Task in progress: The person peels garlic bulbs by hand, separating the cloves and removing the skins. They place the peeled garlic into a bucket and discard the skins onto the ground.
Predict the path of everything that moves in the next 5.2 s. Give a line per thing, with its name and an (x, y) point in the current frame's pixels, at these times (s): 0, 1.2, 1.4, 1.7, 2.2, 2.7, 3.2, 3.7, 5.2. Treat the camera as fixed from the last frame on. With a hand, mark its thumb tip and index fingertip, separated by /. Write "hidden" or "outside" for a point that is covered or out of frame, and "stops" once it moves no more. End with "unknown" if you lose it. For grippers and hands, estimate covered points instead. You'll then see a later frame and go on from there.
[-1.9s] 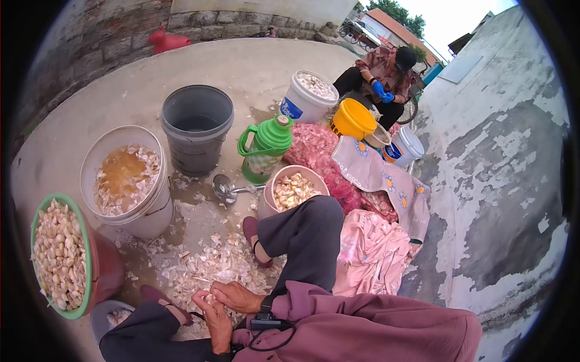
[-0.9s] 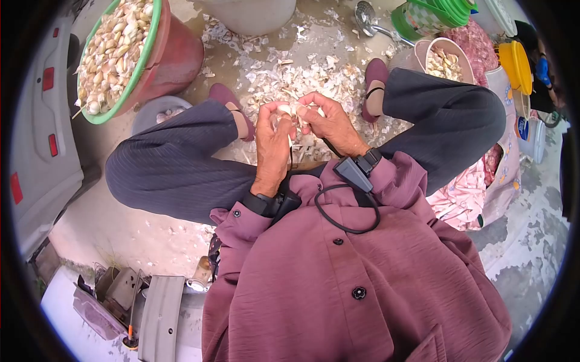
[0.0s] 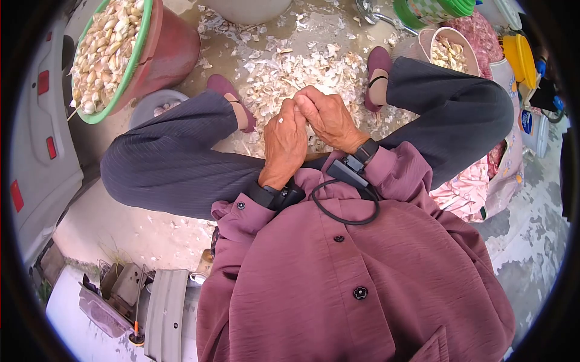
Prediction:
small cluster of garlic cloves: (297, 107) (340, 93) (333, 84) hidden hidden hidden hidden hidden hidden
large garlic bulb: hidden hidden hidden hidden (188, 164) (191, 162) (41, 208) (317, 99) (286, 112)
left hand: (300, 105)/(297, 110) (272, 95)/(288, 94) (293, 102)/(296, 96) (178, 161)/(188, 97) (183, 166)/(180, 162) (196, 165)/(187, 161) (34, 238)/(24, 172) (297, 81)/(327, 74) (310, 129)/(286, 87)
right hand: (299, 100)/(299, 100) (340, 78)/(317, 83) (341, 62)/(315, 62) unknown

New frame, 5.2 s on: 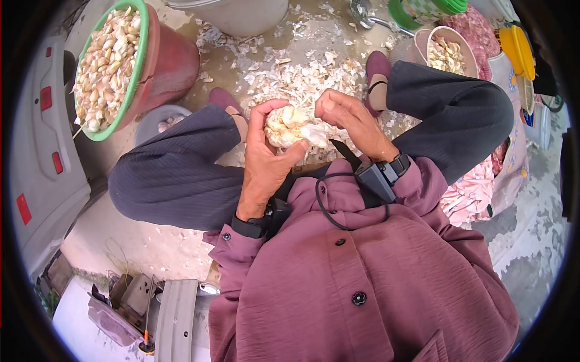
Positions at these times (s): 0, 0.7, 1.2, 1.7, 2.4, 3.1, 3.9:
large garlic bulb: (287, 127) (293, 128) (293, 126) (299, 132) (289, 131) (305, 132) (310, 132)
left hand: (311, 142)/(286, 102) (319, 140)/(295, 105) (308, 138)/(295, 110) (309, 131)/(297, 115) (305, 130)/(292, 116) (315, 139)/(303, 112) (324, 134)/(310, 114)
right hand: (316, 119)/(315, 122) (313, 120)/(303, 124) (306, 127)/(306, 126) (299, 129)/(311, 132) (319, 129)/(311, 134) (317, 117)/(318, 119) (314, 133)/(319, 124)

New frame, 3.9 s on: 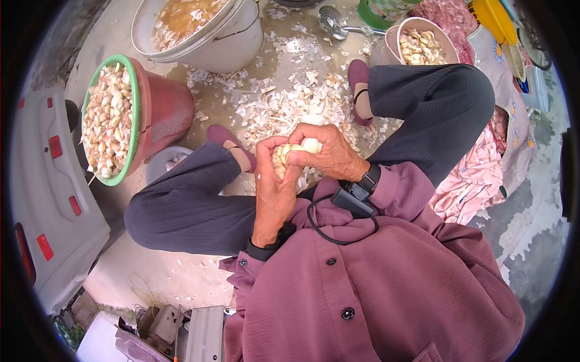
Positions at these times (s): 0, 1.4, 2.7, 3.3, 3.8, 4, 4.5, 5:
large garlic bulb: (286, 158) (253, 156) (281, 155) (280, 153) (253, 137) (256, 139) (252, 139) (257, 143)
handful of pale garlic cloves: (311, 146) (232, 28) hidden hidden hidden hidden hidden hidden
handful of pale garlic cloves: hidden hidden (305, 138) (307, 138) (302, 79) (292, 72) (223, 13) hidden
left hand: (299, 158)/(284, 143) (263, 153)/(243, 142) (296, 158)/(270, 135) (290, 155)/(279, 138) (254, 135)/(253, 125) (264, 135)/(256, 125) (264, 136)/(255, 126) (273, 141)/(263, 129)
right hand: (289, 159)/(295, 149) (230, 13)/(220, 10) (307, 125)/(302, 136) (285, 142)/(287, 142) (302, 61)/(279, 69) (290, 52)/(272, 64) outside/(207, 10) outside

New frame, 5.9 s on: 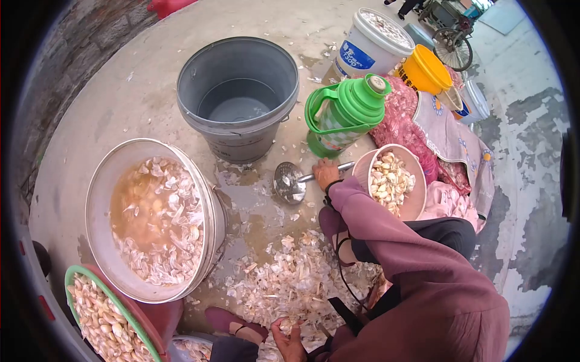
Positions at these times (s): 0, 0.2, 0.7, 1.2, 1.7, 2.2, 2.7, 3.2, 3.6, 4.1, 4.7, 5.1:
large garlic bulb: (287, 327) (287, 325) (294, 325) (306, 318) (303, 306) (323, 299) (326, 360) outside (306, 359) outside outside outside
metal skimmer ladle: (304, 179) (283, 192) (404, 146) (456, 182) (421, 41) (430, 44) hidden hidden hidden hidden hidden hidden
left hand: (300, 325)/(280, 316) (300, 325)/(282, 316) (302, 331)/(290, 321) (320, 324)/(297, 313) (315, 322)/(309, 301) (334, 299)/(324, 289) outside/(325, 344) outside outside outside outside/(309, 361) outside/(317, 359)
right hand: (318, 173)/(316, 170) (298, 181)/(297, 180) (422, 156)/(415, 145) (440, 204)/(439, 203) (425, 47)/(417, 49) (430, 76)/(416, 78) outside/(420, 351) (302, 357)/(305, 357) (306, 349)/(299, 340) outside (321, 358)/(314, 357) (319, 357)/(314, 355)

